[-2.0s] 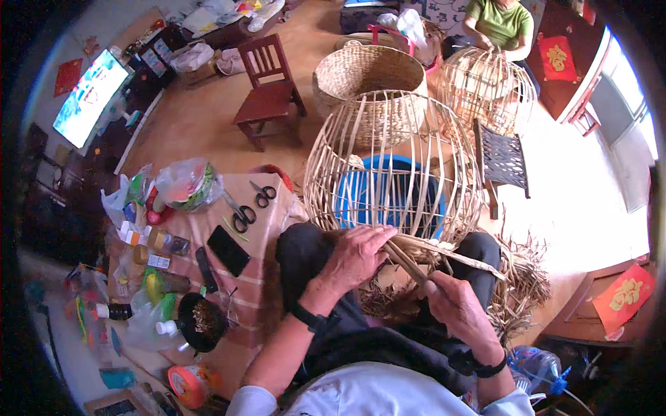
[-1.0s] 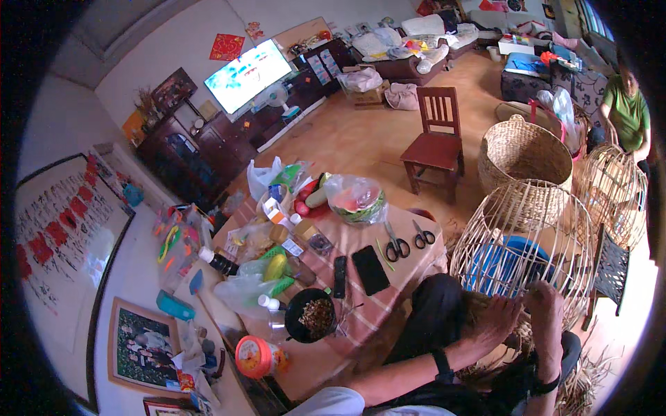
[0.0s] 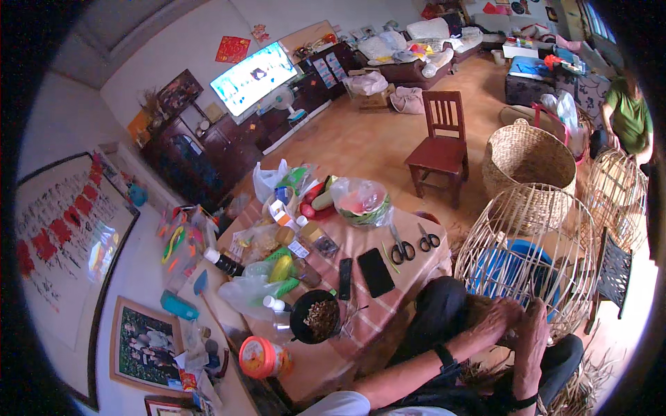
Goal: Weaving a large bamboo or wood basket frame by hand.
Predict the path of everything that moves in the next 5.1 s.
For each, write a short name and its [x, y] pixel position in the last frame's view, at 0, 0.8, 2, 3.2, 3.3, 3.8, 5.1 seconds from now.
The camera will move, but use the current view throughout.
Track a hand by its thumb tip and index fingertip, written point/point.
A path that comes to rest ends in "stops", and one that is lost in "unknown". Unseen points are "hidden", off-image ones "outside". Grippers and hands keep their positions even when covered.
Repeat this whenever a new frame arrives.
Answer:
large bamboo basket frame: [526, 260] [524, 259] [525, 258] [520, 258] [527, 257] [541, 267] [526, 258]
left hand: [506, 325]/[520, 315] [510, 321]/[523, 313] [519, 322]/[526, 315] [519, 322]/[523, 316] [521, 320]/[523, 316] [512, 334]/[534, 309] [515, 330]/[526, 315]
right hand: [527, 316]/[534, 301] [536, 341]/[535, 336] [557, 340]/[545, 332] [548, 343]/[551, 334] [527, 326]/[538, 314] [553, 300]/[551, 293] [536, 324]/[546, 317]

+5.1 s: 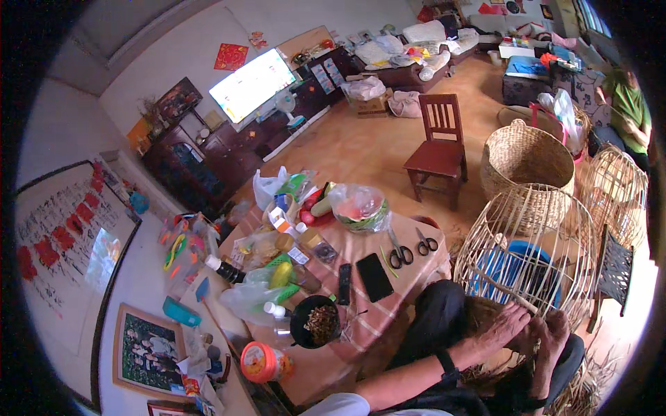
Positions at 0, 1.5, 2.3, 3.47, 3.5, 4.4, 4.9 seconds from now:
large bamboo basket frame: [526, 260] [526, 260] [524, 260] [538, 268] [539, 269] [521, 258] [520, 259]
left hand: [515, 331]/[526, 316] [534, 322]/[527, 319] [518, 310]/[515, 305] [504, 316]/[517, 308] [506, 317]/[518, 309] [510, 327]/[522, 296] [507, 320]/[516, 308]
right hand: [536, 325]/[547, 317] [546, 330]/[553, 323] [535, 316]/[536, 313] [529, 341]/[520, 349] [532, 338]/[523, 347] [537, 298]/[536, 299] [526, 316]/[530, 304]

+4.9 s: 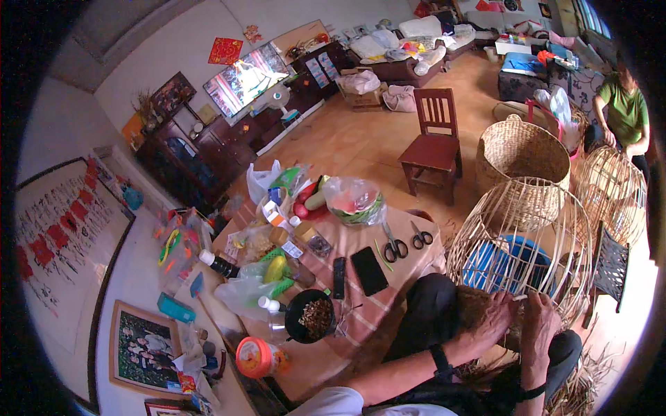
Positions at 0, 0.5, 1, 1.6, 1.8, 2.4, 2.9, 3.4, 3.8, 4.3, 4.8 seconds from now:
large bamboo basket frame: [518, 253] [521, 252] [523, 250] [521, 252] [522, 250] [538, 266] [545, 273] [542, 272] [537, 269] [540, 273] [536, 266]
left hand: [506, 314]/[514, 303] [507, 317]/[518, 304] [508, 317]/[521, 299] [508, 318]/[520, 304] [508, 318]/[520, 303] [503, 316]/[509, 294] [496, 289]/[499, 286] [489, 285]/[490, 282] [482, 282]/[484, 278] [485, 285]/[486, 281] [480, 290]/[486, 285]
right hand: [524, 311]/[529, 299] [527, 312]/[539, 297] [549, 303]/[552, 294] [536, 323]/[541, 316] [543, 312]/[546, 310] [585, 345]/[579, 360] outside outside/[521, 412] outside/[523, 415] [501, 410]/[501, 410] outside

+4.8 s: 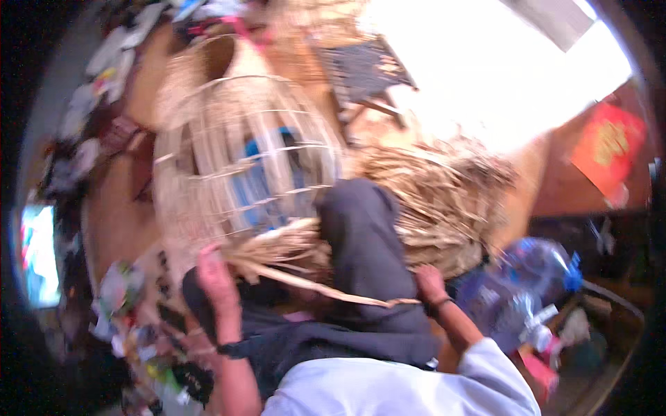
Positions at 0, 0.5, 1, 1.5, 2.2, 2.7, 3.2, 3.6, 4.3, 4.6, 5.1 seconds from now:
large bamboo basket frame: [248, 174] [215, 184] [209, 189] [212, 190] [216, 191] [213, 186] [209, 191] [201, 196] [204, 193] [209, 191] [213, 188]
dried straw strip: hidden hidden hidden [486, 213] [286, 240] [284, 231] [286, 221] [254, 226] [255, 229] [264, 227] [280, 230]
left hand: [215, 256]/[218, 245] [232, 244]/[236, 237] [235, 242]/[239, 236] [238, 245]/[244, 235] [243, 240]/[238, 229] [252, 233]/[244, 216] [263, 227]/[245, 210] [253, 236]/[245, 218] [255, 242]/[248, 226] [255, 238]/[252, 230] [255, 235]/[249, 223]
right hand: [420, 276]/[419, 276] [437, 246]/[435, 239] [443, 221]/[443, 212] [486, 184]/[486, 173] [337, 261]/[323, 248] [339, 253]/[325, 238] [333, 226]/[332, 214] [264, 234]/[255, 223] [262, 234]/[257, 226] [271, 228]/[272, 223] [298, 221]/[317, 225]

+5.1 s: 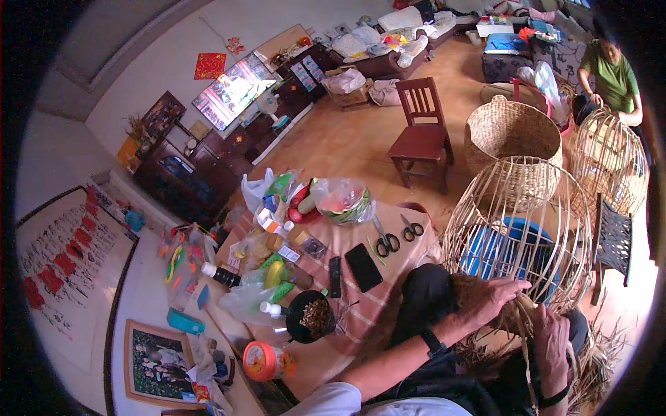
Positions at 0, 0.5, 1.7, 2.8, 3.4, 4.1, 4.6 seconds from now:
left hand: [516, 293]/[523, 283] [513, 294]/[518, 293] [507, 303]/[519, 297] [508, 309]/[522, 287] [511, 308]/[516, 299] [510, 303]/[516, 292] [517, 292]/[516, 294]
right hand: [540, 309]/[541, 321] [542, 321]/[546, 319] [533, 307]/[522, 307] [537, 281]/[544, 280] [529, 282]/[533, 276] [534, 295]/[534, 289] [534, 297]/[544, 286]

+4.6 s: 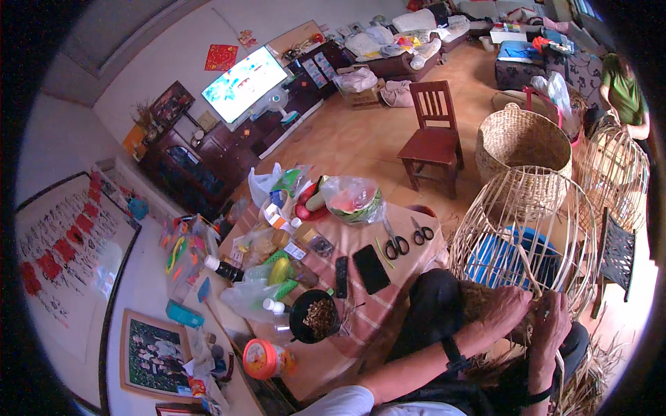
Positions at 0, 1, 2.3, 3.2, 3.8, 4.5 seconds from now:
large bamboo basket frame: [524, 243] [524, 244] [521, 243] [529, 251] [541, 255] [547, 270]
left hand: [522, 302]/[521, 304] [527, 300]/[532, 296] [534, 301]/[530, 299] [515, 307]/[524, 293] [519, 306]/[531, 302] [515, 298]/[522, 295]
right hand: [539, 308]/[549, 297] [541, 310]/[549, 293] [575, 323]/[572, 330] [530, 322]/[537, 318] [533, 326]/[538, 326] [573, 396]/[572, 399]

